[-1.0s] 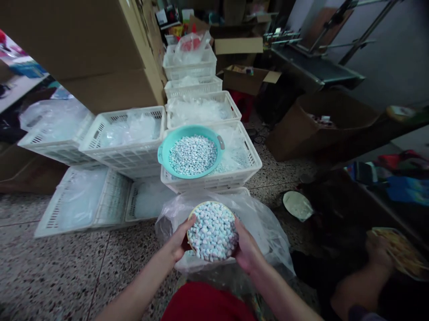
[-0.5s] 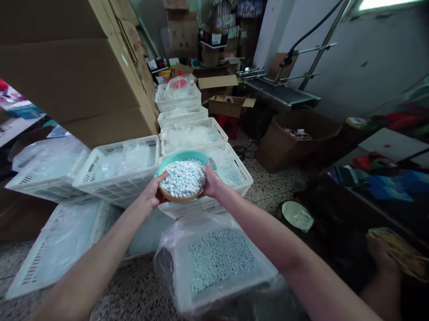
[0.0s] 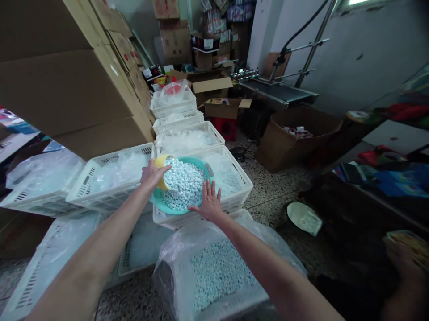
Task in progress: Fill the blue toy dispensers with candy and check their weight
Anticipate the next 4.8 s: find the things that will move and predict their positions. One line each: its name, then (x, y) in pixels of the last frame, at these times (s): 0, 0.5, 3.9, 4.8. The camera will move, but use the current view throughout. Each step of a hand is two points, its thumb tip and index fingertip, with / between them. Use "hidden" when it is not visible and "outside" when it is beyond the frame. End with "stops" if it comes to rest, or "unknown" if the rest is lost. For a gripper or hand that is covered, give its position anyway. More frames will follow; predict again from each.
small yellow bowl: (163, 172) (176, 171) (213, 278) (161, 221)
left hand: (172, 165)/(156, 160) (184, 183)/(175, 164) (202, 289)/(203, 277) (140, 231)/(148, 224)
right hand: (190, 205)/(205, 183) (190, 206)/(206, 184) (224, 231)/(221, 237) (191, 182)/(187, 174)

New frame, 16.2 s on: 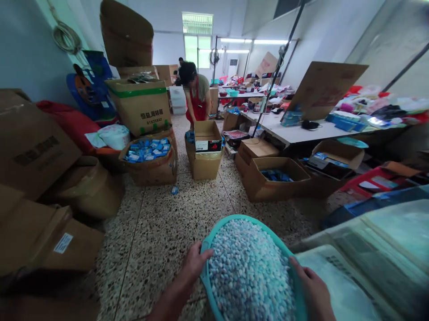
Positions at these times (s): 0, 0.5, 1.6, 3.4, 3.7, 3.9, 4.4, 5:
teal plastic basin of candy: (249, 272) (233, 170) (223, 115) (200, 90) (196, 89) (195, 89) (192, 87) (193, 86)
left hand: (213, 250)/(209, 250) (214, 164)/(212, 168) (214, 113)/(214, 116) (196, 89)/(196, 91) (193, 88)/(193, 89) (191, 88)/(191, 89) stops
right hand: (291, 257)/(292, 273) (252, 161)/(254, 170) (232, 112)/(233, 116) unknown

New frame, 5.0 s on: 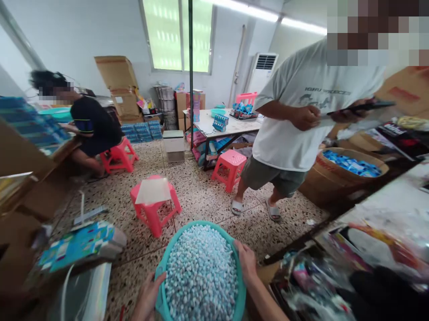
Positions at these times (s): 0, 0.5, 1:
teal plastic basin of candy: (200, 275) (206, 182) (228, 153)
right hand: (236, 241)/(237, 254) (228, 174)/(226, 180) (247, 152)/(245, 157)

